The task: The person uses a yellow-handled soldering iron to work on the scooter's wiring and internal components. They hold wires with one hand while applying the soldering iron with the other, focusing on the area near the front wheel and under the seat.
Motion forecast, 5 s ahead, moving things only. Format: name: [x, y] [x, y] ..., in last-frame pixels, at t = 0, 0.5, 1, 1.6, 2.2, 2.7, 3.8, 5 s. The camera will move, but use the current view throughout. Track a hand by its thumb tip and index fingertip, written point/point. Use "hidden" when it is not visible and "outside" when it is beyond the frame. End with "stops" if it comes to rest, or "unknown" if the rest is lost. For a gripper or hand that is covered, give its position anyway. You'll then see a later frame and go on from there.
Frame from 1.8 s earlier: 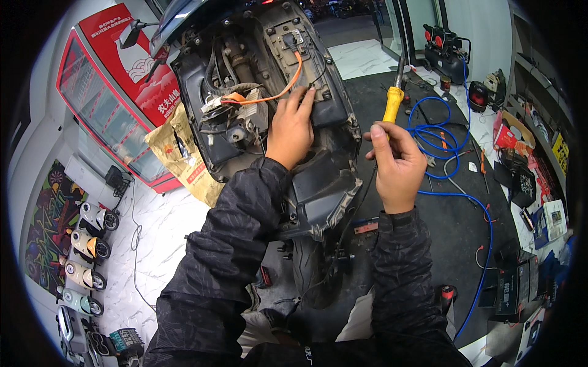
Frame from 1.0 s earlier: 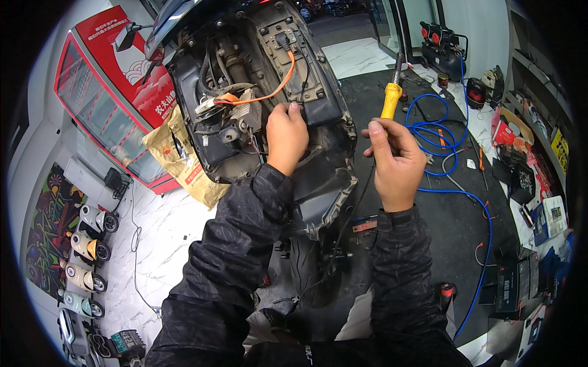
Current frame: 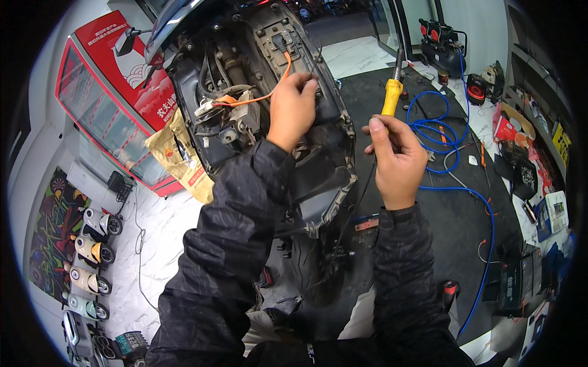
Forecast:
yellow-handled soldering iron: [393, 90] [398, 89] [401, 88] [396, 88] [398, 89] [397, 89] [399, 88] [405, 88]
thin black cable: [311, 77] [283, 96] [286, 117] [310, 87] [310, 88] [301, 86] [307, 83] [305, 76]
left hand: [317, 83]/[311, 80] [314, 66]/[312, 63] [312, 92]/[311, 85] [302, 105]/[294, 105] [304, 111]/[294, 109] [303, 107]/[299, 112] [315, 115]/[294, 95] [300, 87]/[293, 92]

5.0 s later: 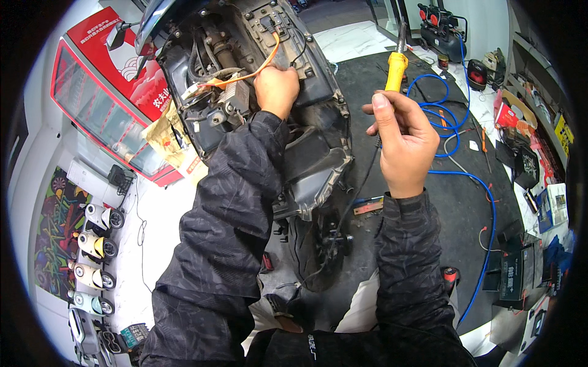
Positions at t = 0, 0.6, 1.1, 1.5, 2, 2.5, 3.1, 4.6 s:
yellow-handled soldering iron: [398, 63] [404, 62] [410, 63] [409, 62] [418, 62] [402, 60] [352, 72] [352, 114]
thin black cable: [297, 58] [296, 56] [301, 49] [295, 50] [293, 86] stops
left hand: [292, 69]/[285, 73] [293, 62]/[285, 64] [304, 56]/[294, 57] [299, 58]/[289, 61] [306, 113]/[301, 97] [288, 134]/[278, 140] [258, 127]/[255, 125] [250, 125]/[249, 120]
right hand: [374, 100]/[375, 92] [378, 100]/[377, 93] [383, 98]/[383, 92] [381, 98]/[381, 92] [393, 95]/[396, 85] [385, 94]/[401, 90] [351, 112]/[364, 94] [360, 122]/[355, 134]

